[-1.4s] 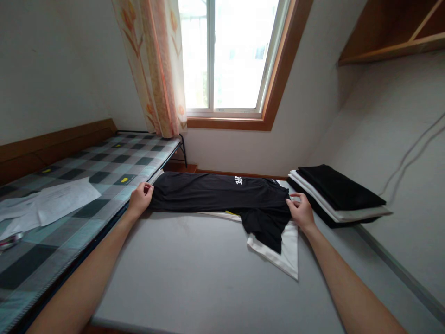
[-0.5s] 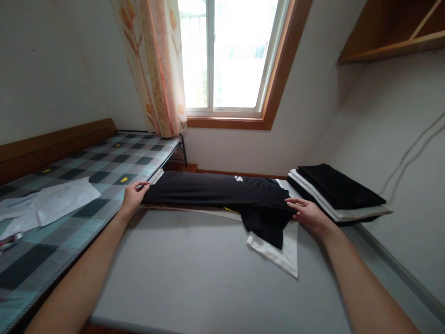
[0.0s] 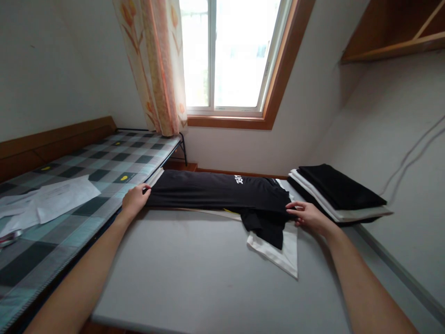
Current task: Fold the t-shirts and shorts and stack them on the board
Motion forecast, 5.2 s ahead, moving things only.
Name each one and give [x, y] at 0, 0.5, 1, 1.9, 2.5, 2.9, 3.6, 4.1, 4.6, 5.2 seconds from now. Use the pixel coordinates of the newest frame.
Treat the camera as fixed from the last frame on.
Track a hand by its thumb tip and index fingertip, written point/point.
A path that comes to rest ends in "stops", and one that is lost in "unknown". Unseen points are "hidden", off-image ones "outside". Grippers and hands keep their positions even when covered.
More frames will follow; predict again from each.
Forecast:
left hand: [150, 190]/[150, 190] [155, 190]/[153, 190] [151, 191]/[152, 190] [176, 209]/[182, 209] [173, 211]/[174, 213] [172, 210]/[179, 208] [149, 212]/[158, 209] [150, 208]/[153, 209] [147, 207]/[151, 208] [145, 207]/[149, 207]
right hand: [283, 212]/[287, 209] [282, 203]/[284, 204] [277, 208]/[281, 209] [260, 228]/[257, 224] [279, 215]/[274, 219] [280, 206]/[277, 211] [277, 224]/[277, 227] [275, 224]/[275, 227] stops

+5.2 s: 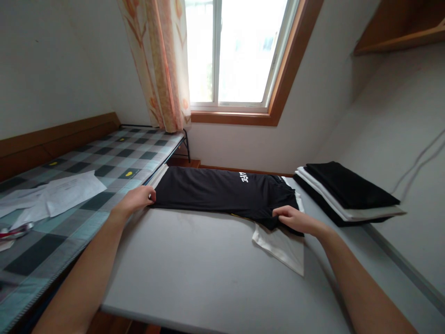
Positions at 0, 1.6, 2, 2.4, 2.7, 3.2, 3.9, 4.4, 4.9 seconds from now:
left hand: [151, 202]/[154, 203] [131, 181]/[135, 182] [136, 186]/[139, 190] [136, 213]/[138, 219] [148, 213]/[145, 216] [169, 215]/[166, 218] [196, 192]/[195, 182] [195, 194]/[195, 186] [195, 193]/[194, 185]
right hand: [279, 220]/[279, 224] [278, 225]/[277, 229] [280, 209]/[279, 213] [279, 218]/[273, 218] [278, 226]/[272, 225] [282, 240]/[274, 239] [286, 205]/[291, 210] [286, 203]/[292, 211] [289, 194]/[290, 194]

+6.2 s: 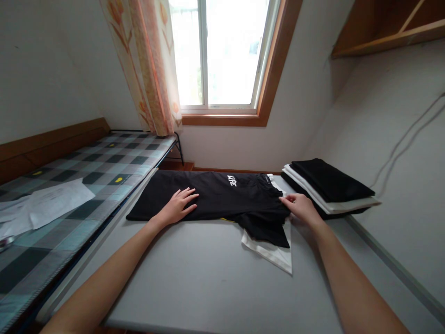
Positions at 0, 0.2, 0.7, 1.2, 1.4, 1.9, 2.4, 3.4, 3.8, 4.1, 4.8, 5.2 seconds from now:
left hand: [195, 205]/[199, 195] [196, 207]/[200, 197] [196, 206]/[199, 197] [197, 206]/[200, 197] [214, 210]/[217, 203] [254, 230]/[257, 223] [256, 226]/[253, 225] [254, 222]/[250, 221] [235, 205]/[235, 195] [235, 205]/[238, 200] [240, 209]/[240, 200] [195, 220]/[197, 215]
right hand: [276, 197]/[284, 205] [268, 200]/[279, 207] [257, 224]/[252, 225] [256, 222]/[255, 222] [253, 221]/[254, 221] [262, 215]/[259, 216] [280, 203]/[275, 201] [281, 215]/[275, 213] [271, 197]/[275, 205] [271, 198]/[271, 201] [274, 199]/[273, 200] [250, 213]/[251, 210]

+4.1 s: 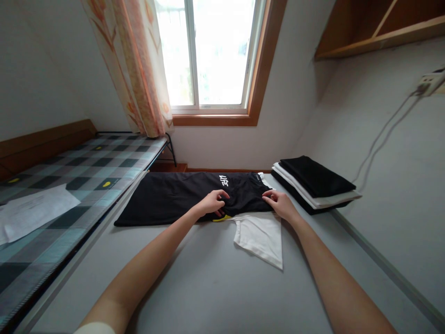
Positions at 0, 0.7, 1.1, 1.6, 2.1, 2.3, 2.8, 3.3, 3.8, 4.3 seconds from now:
left hand: [227, 205]/[230, 199] [231, 209]/[231, 200] [187, 222]/[188, 217] [175, 217]/[176, 219] [171, 216]/[171, 219] [172, 223]/[172, 226] [171, 223]/[170, 226] [169, 213]/[176, 212] [165, 210]/[168, 213] [160, 208]/[163, 209]
right hand: [262, 197]/[262, 199] [265, 197]/[264, 198] [242, 212]/[242, 209] [235, 218]/[228, 219] [239, 218]/[232, 221] [238, 219]/[232, 223] [236, 222]/[226, 223] [237, 208]/[232, 210] [239, 208]/[235, 210] [232, 213]/[231, 210]

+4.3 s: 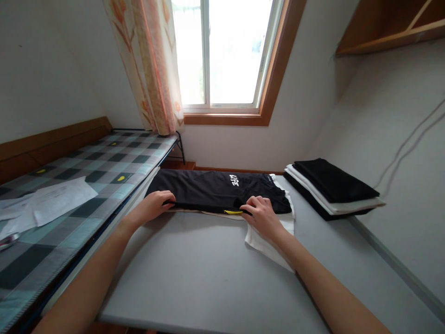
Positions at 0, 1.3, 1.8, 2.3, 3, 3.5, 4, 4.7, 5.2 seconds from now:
left hand: [172, 204]/[174, 205] [126, 174]/[124, 174] [131, 215]/[130, 222] [140, 211]/[139, 217] [227, 209]/[239, 206] [226, 209]/[229, 210] [226, 211]/[235, 208] [236, 221]/[242, 215] [241, 224]/[238, 219]
right hand: [242, 214]/[241, 210] [250, 203]/[246, 203] [241, 217]/[240, 218] [253, 211]/[242, 200] [275, 201]/[281, 208] [273, 199]/[279, 207] [271, 200]/[268, 197] [258, 204]/[253, 196] [253, 201]/[251, 196]

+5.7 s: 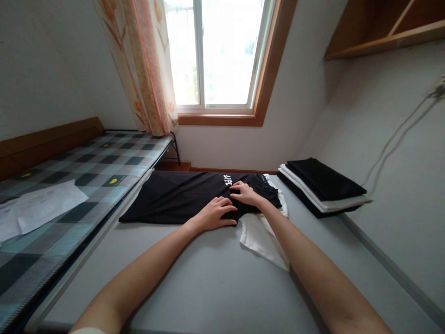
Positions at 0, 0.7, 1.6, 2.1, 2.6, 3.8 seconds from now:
left hand: [237, 224]/[238, 211] [229, 217]/[236, 215] [228, 220]/[231, 219] [232, 226]/[231, 220] [230, 217]/[231, 215] [236, 224]/[233, 219]
right hand: [230, 194]/[227, 190] [270, 189]/[265, 188] [270, 196]/[274, 196] [277, 197]/[272, 198] [278, 201]/[271, 198] [276, 201]/[272, 200]

